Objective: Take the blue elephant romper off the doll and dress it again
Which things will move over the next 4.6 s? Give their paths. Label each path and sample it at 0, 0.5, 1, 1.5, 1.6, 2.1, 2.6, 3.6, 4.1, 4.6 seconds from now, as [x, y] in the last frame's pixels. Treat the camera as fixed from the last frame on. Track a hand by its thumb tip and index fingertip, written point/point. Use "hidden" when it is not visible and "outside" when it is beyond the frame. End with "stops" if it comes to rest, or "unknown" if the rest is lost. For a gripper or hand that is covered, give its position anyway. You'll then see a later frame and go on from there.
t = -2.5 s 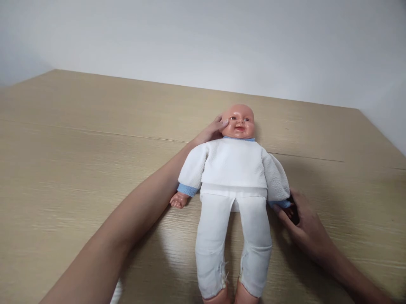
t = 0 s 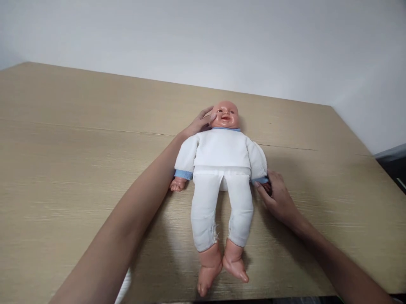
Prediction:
blue elephant romper: hidden [256, 292] [256, 292] [257, 277] [258, 277] outside hidden [250, 188] [253, 181] [243, 180]
left hand: [215, 114]/[217, 109] [198, 126]/[195, 128] [276, 303]/[287, 296] [245, 276]/[240, 249] [243, 277]/[241, 258] outside unknown
right hand: [256, 182]/[258, 177] [268, 189]/[274, 170] [284, 298]/[284, 301] [273, 269]/[270, 257] [278, 269]/[271, 263] outside unknown

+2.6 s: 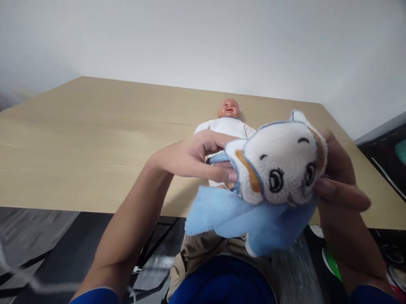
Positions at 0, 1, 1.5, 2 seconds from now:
blue elephant romper: [263, 193] [234, 119] [238, 125] [235, 132]
left hand: [249, 195]/[235, 171] [228, 78]/[243, 88] [223, 84]/[217, 111] [224, 85]/[223, 104]

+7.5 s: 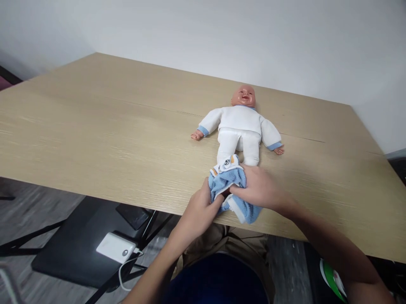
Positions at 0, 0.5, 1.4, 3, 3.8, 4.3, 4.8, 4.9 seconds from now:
blue elephant romper: [232, 184] [230, 186] [238, 170] [248, 173] [250, 175] [250, 169] [253, 166] [253, 166]
left hand: [223, 192]/[222, 183] [220, 191]/[220, 189] [220, 166]/[219, 158] [245, 178]/[247, 174] [250, 179]/[247, 176] [244, 182]/[245, 176] [247, 176]/[249, 170] [248, 173]/[248, 169]
right hand: [229, 184]/[229, 180] [229, 186]/[230, 170] [244, 172]/[243, 151] [268, 153]/[258, 155] [264, 177]/[254, 178] [265, 164]/[255, 170] [274, 173]/[264, 175] [272, 176]/[263, 173]

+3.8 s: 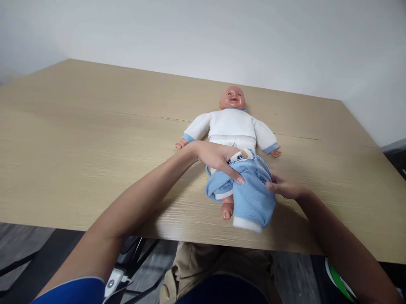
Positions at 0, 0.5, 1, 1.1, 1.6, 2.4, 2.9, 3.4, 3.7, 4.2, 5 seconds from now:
blue elephant romper: [246, 186] [245, 179] [248, 176] [248, 176] [250, 180] [247, 201] [246, 196] [249, 196] [247, 193] [246, 182] [233, 182]
left hand: [245, 193]/[242, 189] [239, 197]/[240, 188] [242, 189]/[244, 180] [244, 185]/[243, 178] [243, 192]/[245, 182] [235, 198]/[245, 179] [237, 198]/[245, 179] [235, 201]/[246, 178] [235, 201]/[247, 175] [237, 190]/[240, 180] [214, 184]/[213, 170]
right hand: [262, 187]/[251, 187] [261, 173]/[252, 178] [272, 184]/[261, 184] [271, 187]/[260, 182] [253, 183]/[253, 174] [253, 210]/[253, 201] [251, 209]/[249, 197] [249, 209]/[252, 198] [247, 206]/[252, 196] [255, 196]/[257, 182] [255, 162]/[258, 165]

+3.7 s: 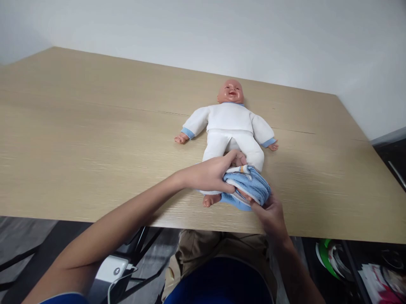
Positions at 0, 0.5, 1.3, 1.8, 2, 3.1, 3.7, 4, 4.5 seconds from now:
blue elephant romper: [245, 184] [244, 174] [231, 174] [227, 168] [227, 169] [228, 167] [227, 164] [227, 163] [228, 167]
left hand: [233, 191]/[245, 167] [235, 180]/[238, 171] [213, 176]/[212, 162] [210, 153]/[206, 155] [210, 166]/[207, 160] [204, 152]/[206, 152] [204, 144]/[202, 144] [206, 139]/[203, 139] [208, 144]/[205, 145]
right hand: [245, 196]/[249, 186] [252, 187]/[254, 174] [253, 155]/[255, 157] [249, 149]/[247, 153] [249, 151]/[247, 156] [249, 153]/[242, 151] [251, 150]/[250, 153] stops

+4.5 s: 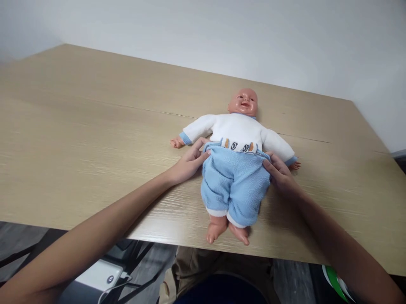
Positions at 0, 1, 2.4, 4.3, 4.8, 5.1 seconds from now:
blue elephant romper: [235, 177] [235, 168] stops
left hand: [215, 151]/[211, 152] [223, 136]/[213, 139] unknown
right hand: [264, 160]/[261, 163] [261, 149]/[260, 153] [266, 155]/[259, 157] [268, 154]/[272, 162] [271, 157]/[276, 163] [272, 157]/[278, 163]

